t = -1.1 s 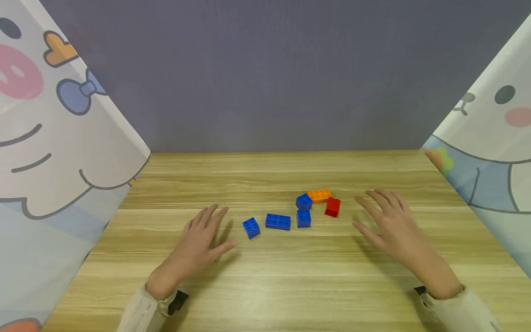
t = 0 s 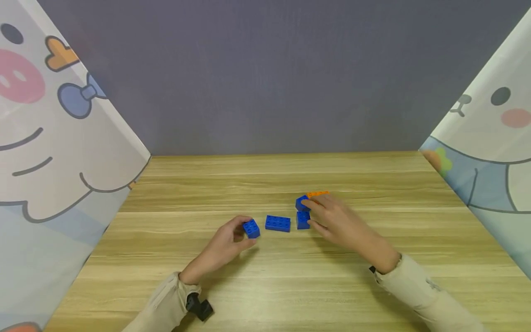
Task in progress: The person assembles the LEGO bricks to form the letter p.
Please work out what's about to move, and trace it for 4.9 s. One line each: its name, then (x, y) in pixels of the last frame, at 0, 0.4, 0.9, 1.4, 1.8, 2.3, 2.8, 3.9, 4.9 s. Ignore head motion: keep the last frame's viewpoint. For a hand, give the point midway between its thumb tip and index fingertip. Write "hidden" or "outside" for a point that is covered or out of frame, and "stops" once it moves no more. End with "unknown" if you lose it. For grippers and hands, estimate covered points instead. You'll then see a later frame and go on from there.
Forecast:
blue square LEGO brick: (251, 229) (262, 242) (281, 245) (283, 247) (283, 246) (284, 246) (284, 246) (285, 250) (285, 251)
blue square LEGO brick: (303, 220) (303, 220) (304, 221) (304, 221) (302, 219) (298, 218) (293, 221) (284, 238) (284, 240)
left hand: (253, 234) (264, 247) (285, 250) (286, 253) stops
right hand: (306, 216) (302, 223) (304, 224) (304, 223) (303, 222) (298, 223) (293, 226) (284, 242) (283, 245)

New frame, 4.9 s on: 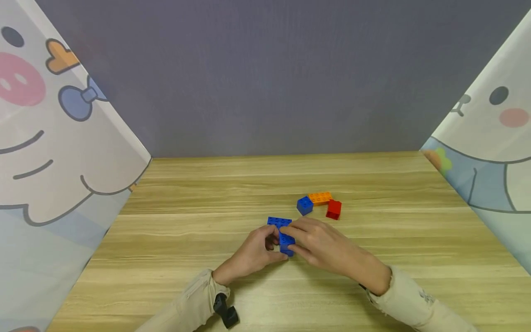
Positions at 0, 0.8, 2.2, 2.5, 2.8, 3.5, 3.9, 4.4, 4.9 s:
left hand: (285, 255) (285, 255) (291, 251) stops
right hand: (285, 246) (284, 245) (285, 246) (285, 246) (286, 230) (277, 225) (280, 228) (284, 227) (290, 221)

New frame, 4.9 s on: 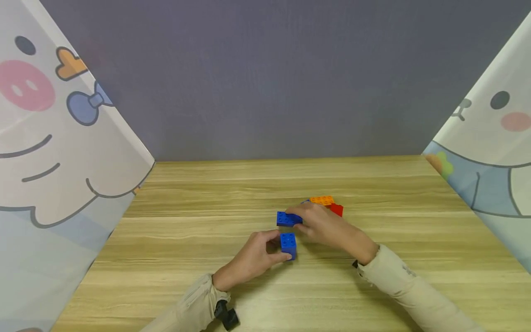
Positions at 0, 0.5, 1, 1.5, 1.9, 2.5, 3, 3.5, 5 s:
flat blue rectangular LEGO brick: (289, 219) (298, 213) (299, 221) (295, 231) (295, 233) (294, 237) stops
right hand: (291, 224) (299, 218) (301, 228) (298, 239) (298, 240) stops

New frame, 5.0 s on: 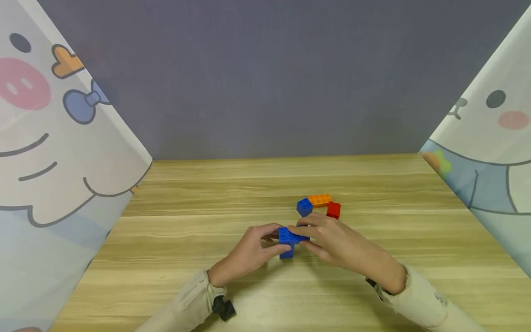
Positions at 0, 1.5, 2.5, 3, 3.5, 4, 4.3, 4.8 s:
right hand: (295, 242) (304, 201) (303, 210) (302, 207) (301, 204) (300, 203) (299, 204) (291, 211)

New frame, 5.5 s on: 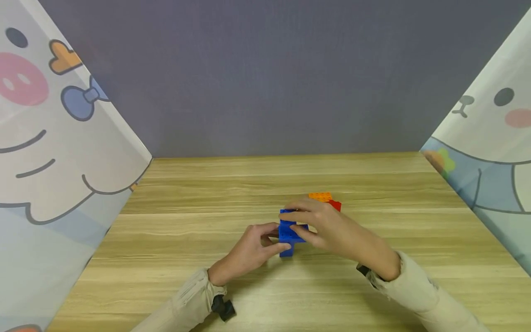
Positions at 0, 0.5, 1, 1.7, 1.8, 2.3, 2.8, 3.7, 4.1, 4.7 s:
right hand: (286, 227) (284, 231) (285, 235) (284, 235) (284, 235) (286, 236) (287, 237) (293, 226) (314, 207) (331, 200)

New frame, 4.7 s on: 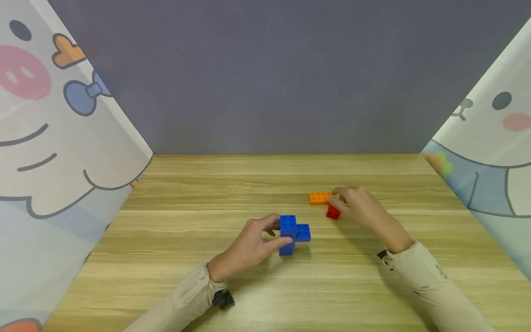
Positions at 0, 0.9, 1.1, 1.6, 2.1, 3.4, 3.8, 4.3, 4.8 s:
red square LEGO brick: (334, 211) (336, 215) (335, 213) (322, 209) (319, 207) (313, 220) (312, 223) stops
right hand: (332, 200) (334, 218) (332, 214) (320, 211) (320, 213) (312, 228) (311, 231) (313, 233) (315, 235)

